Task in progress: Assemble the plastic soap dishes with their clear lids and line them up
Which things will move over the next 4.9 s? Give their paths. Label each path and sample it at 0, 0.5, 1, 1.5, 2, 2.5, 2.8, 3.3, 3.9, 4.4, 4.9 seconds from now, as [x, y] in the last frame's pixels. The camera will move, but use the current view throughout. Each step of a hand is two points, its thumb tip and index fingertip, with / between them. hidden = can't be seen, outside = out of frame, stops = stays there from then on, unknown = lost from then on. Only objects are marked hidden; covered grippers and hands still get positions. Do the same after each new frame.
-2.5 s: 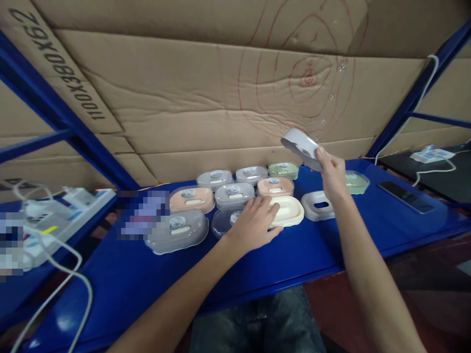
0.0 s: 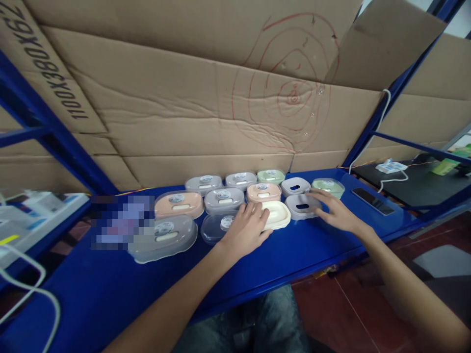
green soap dish base: [327, 188] [327, 188] [327, 188] [323, 188] [325, 176] [228, 189] [207, 187] [181, 173] [186, 179] [191, 181] [210, 190]
clear plastic lid: [327, 184] [327, 184] [327, 184] [323, 185] [328, 172] [230, 183] [205, 180] [236, 186] [218, 223] [220, 223] [214, 223]
left hand: [270, 228]/[265, 216] [270, 228]/[265, 217] [270, 229]/[265, 215] [269, 229]/[265, 215] [276, 224]/[267, 202] [250, 199]/[228, 161] [227, 195]/[208, 164] [195, 179]/[166, 160] [203, 184]/[174, 164] [205, 185]/[180, 167] [219, 193]/[213, 175]
right hand: [311, 207]/[302, 194] [290, 198]/[284, 193] [308, 182]/[304, 176] [318, 189]/[331, 180] [327, 171]/[333, 167] [236, 189]/[241, 167] [226, 197]/[227, 167] [244, 204]/[246, 178] [222, 245]/[228, 211] [222, 249]/[226, 210] [228, 201]/[233, 176]

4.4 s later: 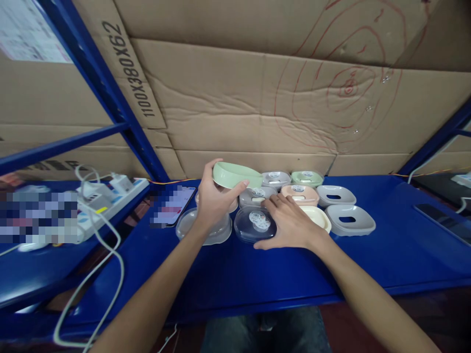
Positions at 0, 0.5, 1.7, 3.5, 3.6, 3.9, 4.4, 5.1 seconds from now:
green soap dish base: [237, 176] [264, 189] hidden [379, 198] [379, 199] [380, 205] [386, 213] [391, 216]
cream soap dish insert: hidden hidden [277, 207] [314, 215] [314, 216] stops
left hand: [245, 182]/[224, 162] [262, 192]/[253, 172] [273, 226]/[268, 192] [305, 236]/[299, 209] stops
right hand: [255, 248]/[261, 209] [271, 201]/[274, 175] unknown

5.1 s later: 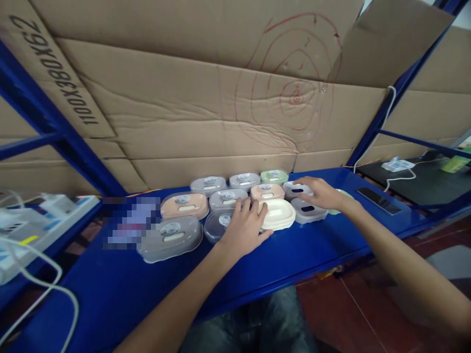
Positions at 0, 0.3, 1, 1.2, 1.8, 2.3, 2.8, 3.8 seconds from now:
peach soap dish base: [267, 194] [261, 193] [265, 191] [270, 183] [254, 195] [234, 188] [220, 184] [197, 177]
clear plastic lid: [267, 189] [262, 189] [265, 186] [271, 178] [257, 185] [236, 176] [243, 181] [227, 223]
left hand: [271, 229]/[265, 207] [271, 229]/[266, 204] [272, 230]/[266, 204] [275, 230]/[266, 202] [268, 207]/[247, 166] [239, 189]/[230, 173] unknown
right hand: [297, 193]/[291, 185] [252, 194]/[266, 183] [253, 190]/[269, 180] [257, 180]/[275, 173] [250, 191]/[261, 181] [246, 191]/[242, 167] [247, 194]/[250, 175] [232, 239]/[238, 214]

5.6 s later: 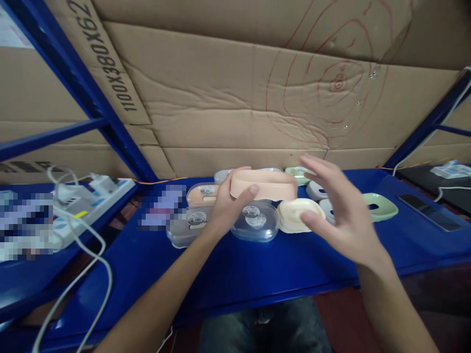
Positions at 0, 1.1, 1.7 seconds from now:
peach soap dish base: [263, 185] [273, 183] [352, 143]
cream soap dish insert: hidden [269, 196] [286, 180]
left hand: [256, 185]/[250, 172] [270, 193]/[259, 172] [287, 187]/[271, 178]

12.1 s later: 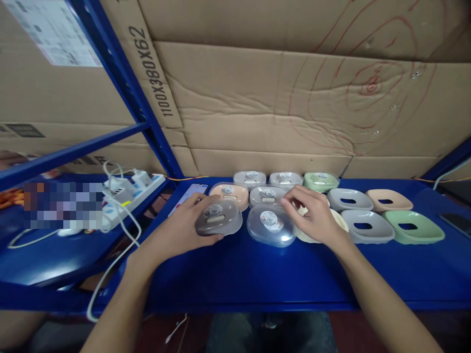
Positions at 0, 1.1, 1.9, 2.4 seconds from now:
gray soap dish base: [219, 220] [277, 203] [238, 169] [241, 171]
clear plastic lid: [217, 213] [294, 175] [271, 220] [265, 219]
left hand: [222, 234]/[223, 199] [283, 218]/[262, 169] [239, 174]/[225, 167] [243, 176]/[228, 167]
right hand: [283, 200]/[287, 209] [322, 171]/[301, 170] [272, 243]/[270, 204] [272, 244]/[271, 206]

